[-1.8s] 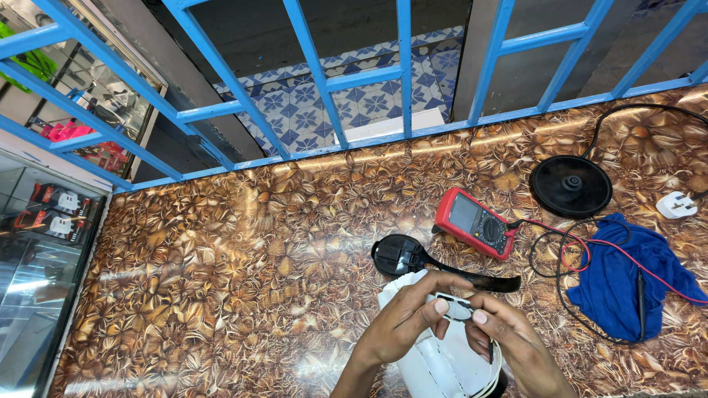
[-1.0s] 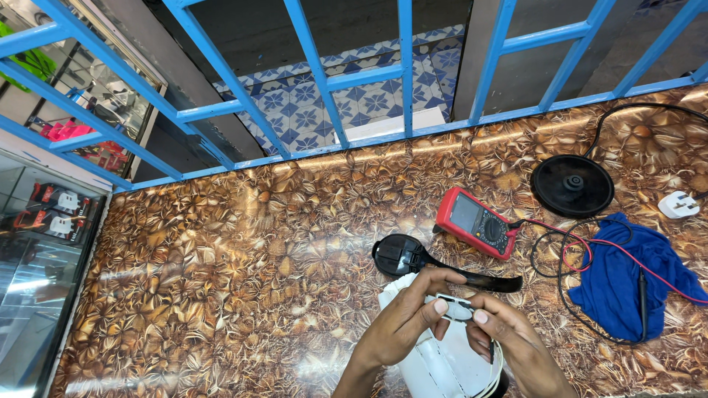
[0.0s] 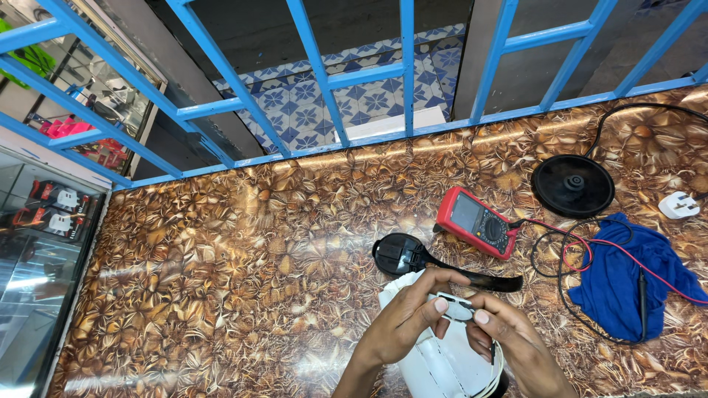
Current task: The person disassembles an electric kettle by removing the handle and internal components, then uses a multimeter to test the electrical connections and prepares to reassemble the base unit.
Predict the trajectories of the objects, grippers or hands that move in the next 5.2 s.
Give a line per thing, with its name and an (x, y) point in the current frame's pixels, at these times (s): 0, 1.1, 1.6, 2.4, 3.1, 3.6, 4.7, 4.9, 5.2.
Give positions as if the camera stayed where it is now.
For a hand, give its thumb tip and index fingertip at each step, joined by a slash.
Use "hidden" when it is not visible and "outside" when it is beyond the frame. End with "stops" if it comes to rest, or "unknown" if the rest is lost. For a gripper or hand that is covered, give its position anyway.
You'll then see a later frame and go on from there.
left hand: (447, 303)/(466, 283) (458, 306)/(475, 288) (459, 308)/(475, 286) (455, 307)/(475, 288) (450, 302)/(473, 288) (457, 308)/(476, 287) (457, 301)/(477, 276) (438, 287)/(459, 264) (445, 282)/(453, 263)
right hand: (477, 315)/(464, 319) (477, 315)/(471, 326) (488, 311)/(470, 323) (487, 312)/(468, 326) (475, 318)/(467, 319) (488, 314)/(469, 321) (482, 320)/(471, 317) (482, 320)/(467, 313) (450, 343)/(455, 301)

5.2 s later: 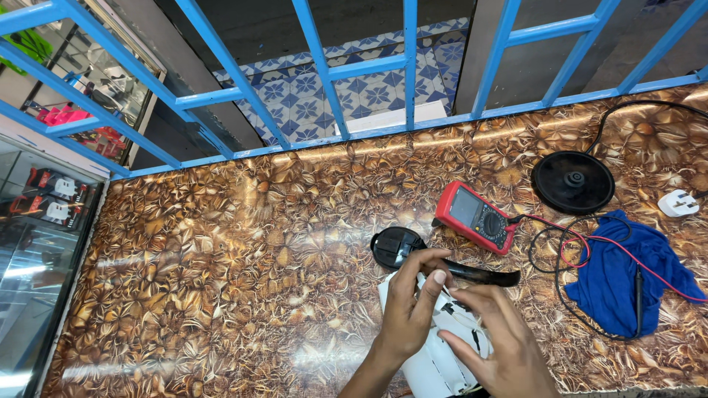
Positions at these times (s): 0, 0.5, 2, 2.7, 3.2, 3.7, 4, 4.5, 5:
white electric kettle body: (439, 345) (438, 333) (439, 339) (439, 339) (427, 332) (428, 330) (390, 285) (393, 292) (400, 293)
small grey and white kettle switch: (457, 306) (451, 291) (428, 298) (435, 301) (438, 295) (456, 299) (453, 302) (466, 312) (515, 294)
left hand: (440, 273)/(450, 254) (392, 285)/(399, 271) (434, 308)/(428, 282) (452, 315)/(430, 276) (413, 311)/(405, 253) (417, 313)/(405, 277) (422, 309)/(397, 283) (431, 313)/(404, 289) (439, 315)/(409, 292)
right hand: (445, 334)/(451, 292) (467, 309)/(467, 287) (463, 311)/(448, 313) (477, 301)/(461, 274) (454, 311)/(446, 284) (470, 318)/(470, 292) (469, 318)/(471, 294) (481, 319)/(475, 297) (525, 311)/(529, 289)

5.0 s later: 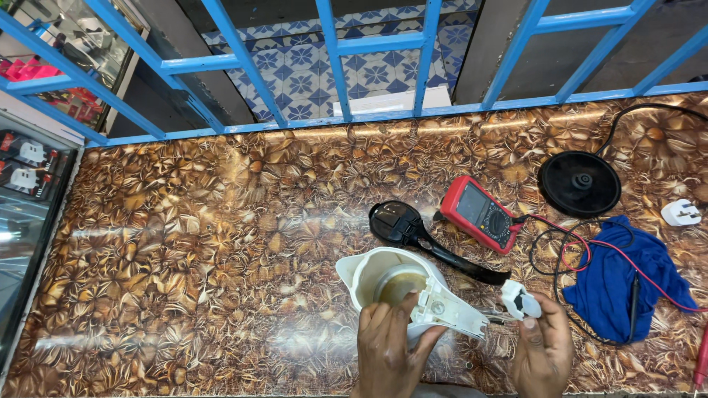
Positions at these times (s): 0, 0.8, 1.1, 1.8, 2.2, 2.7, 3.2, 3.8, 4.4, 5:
white electric kettle body: (405, 295) (401, 295) (400, 296) (411, 298) (414, 300) (416, 301) (418, 304) (415, 302) (410, 300) (407, 298)
small grey and white kettle switch: (521, 301) (482, 321) (465, 319) (471, 322) (475, 324) (479, 327) (482, 332) (475, 327) (472, 331) (465, 328)
left hand: (446, 322)/(417, 297) (447, 324)/(418, 300) (449, 326)/(419, 299) (460, 330)/(433, 304) (465, 332)/(437, 306) (467, 335)/(440, 308) (469, 339)/(442, 310) (464, 339)/(441, 311) (457, 340)/(437, 313) (453, 338)/(430, 308)
right hand: (531, 320)/(535, 296) (499, 332)/(484, 311) (484, 330)/(478, 302) (491, 334)/(488, 313) (495, 340)/(493, 315) (481, 348)/(487, 312) (481, 352)/(489, 319) (486, 351)/(487, 315) (479, 349)/(483, 324) (472, 346)/(473, 314)

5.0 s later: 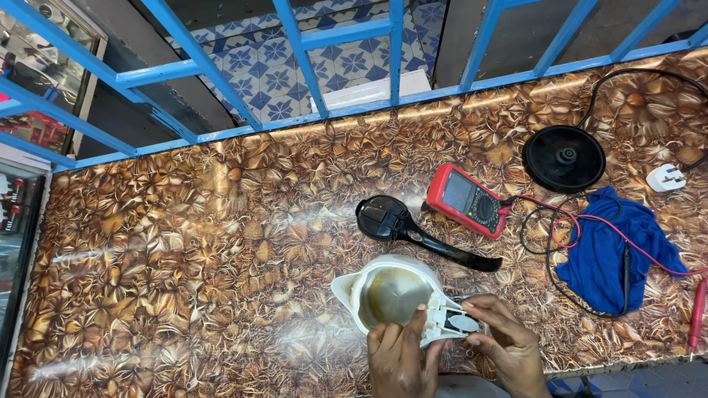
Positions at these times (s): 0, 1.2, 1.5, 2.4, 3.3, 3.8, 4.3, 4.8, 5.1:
white electric kettle body: (398, 300) (365, 314) (370, 315) (363, 319) stops
small grey and white kettle switch: (460, 323) (434, 346) stops
black kettle lid with handle cover: (406, 229) (406, 232) (436, 222) (413, 295) (411, 343) (410, 342) (413, 340) stops
left hand: (448, 337)/(422, 308) (413, 343)/(388, 323) (422, 349)/(402, 324) (447, 324)/(393, 262) outside/(387, 289) (394, 363)/(341, 300) (422, 369)/(368, 300) (434, 389)/(384, 300) (434, 386)/(387, 296)
right hand: (469, 340)/(467, 308) (408, 248)/(413, 222) (441, 245)/(450, 221) (444, 317)/(431, 285) (498, 377)/(486, 330) (471, 370)/(469, 331) (458, 363)/(459, 327) (453, 360)/(453, 322) (450, 362)/(453, 326)

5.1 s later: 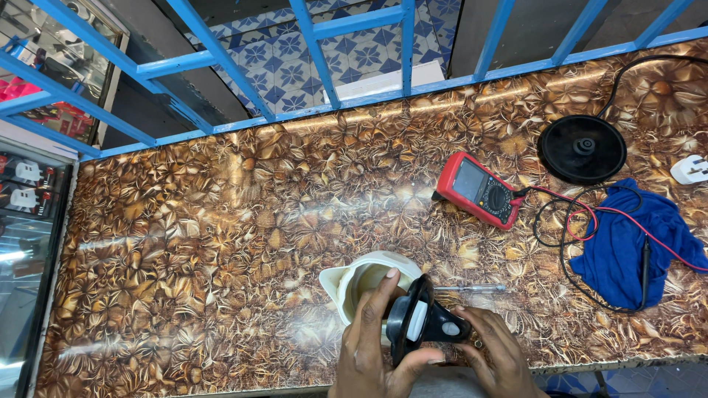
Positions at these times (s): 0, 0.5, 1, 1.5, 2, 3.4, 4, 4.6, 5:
white electric kettle body: (377, 294) (377, 294) (363, 285) (369, 277) (376, 283) (384, 293) stops
small grey and white kettle switch: (449, 328) (449, 328) (409, 340) (418, 334) (423, 347) (416, 347) (416, 346) (416, 345) (421, 332)
black kettle lid with handle cover: (424, 323) (420, 320) (392, 305) (402, 300) (410, 322) (338, 306) (354, 311) (318, 307) (259, 324)
left hand: (437, 358)/(393, 272) (438, 339)/(401, 279) (396, 310)/(333, 263) (410, 305)/(354, 270) (420, 330)/(377, 298) (311, 289)/(303, 258) (335, 301)/(313, 268) (288, 295)/(279, 271) (225, 312)/(220, 304)
right hand: (458, 347)/(462, 311) (449, 348)/(450, 314) (412, 388)/(412, 365) (418, 380)/(420, 371) (418, 376)/(407, 333) (433, 365)/(426, 342) (428, 358)/(428, 332) (430, 374)/(444, 358) (426, 358)/(440, 346)

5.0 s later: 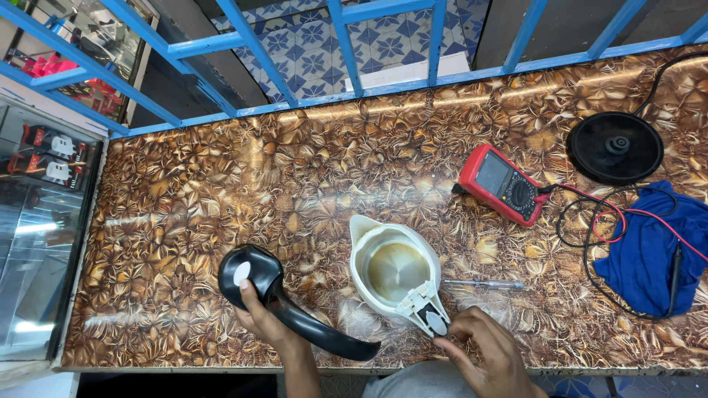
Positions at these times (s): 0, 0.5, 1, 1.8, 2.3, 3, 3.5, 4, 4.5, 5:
small grey and white kettle switch: (433, 318) (456, 291) (462, 295) (477, 287) (479, 290) (465, 298) (466, 298) (467, 293) (500, 254) (533, 264)
black kettle lid with handle cover: (273, 300) (327, 286) (340, 284) (338, 290) stops
left hand: (242, 285)/(236, 278) (302, 271)/(294, 274) (326, 272)/(308, 268) (317, 272)/(296, 265) (309, 282)/(297, 271) (478, 322)/(472, 278) (482, 322)/(478, 278) (436, 397)/(447, 374) (488, 289)/(490, 244) (503, 287)/(504, 250)
right hand: (436, 345)/(451, 334) (472, 311)/(472, 298) (481, 308)/(481, 297) (496, 304)/(492, 296) (498, 305)/(493, 298) (488, 309)/(478, 301) (486, 311)/(478, 305) (490, 306)/(482, 302) (516, 274)/(512, 269) (538, 282)/(533, 272)

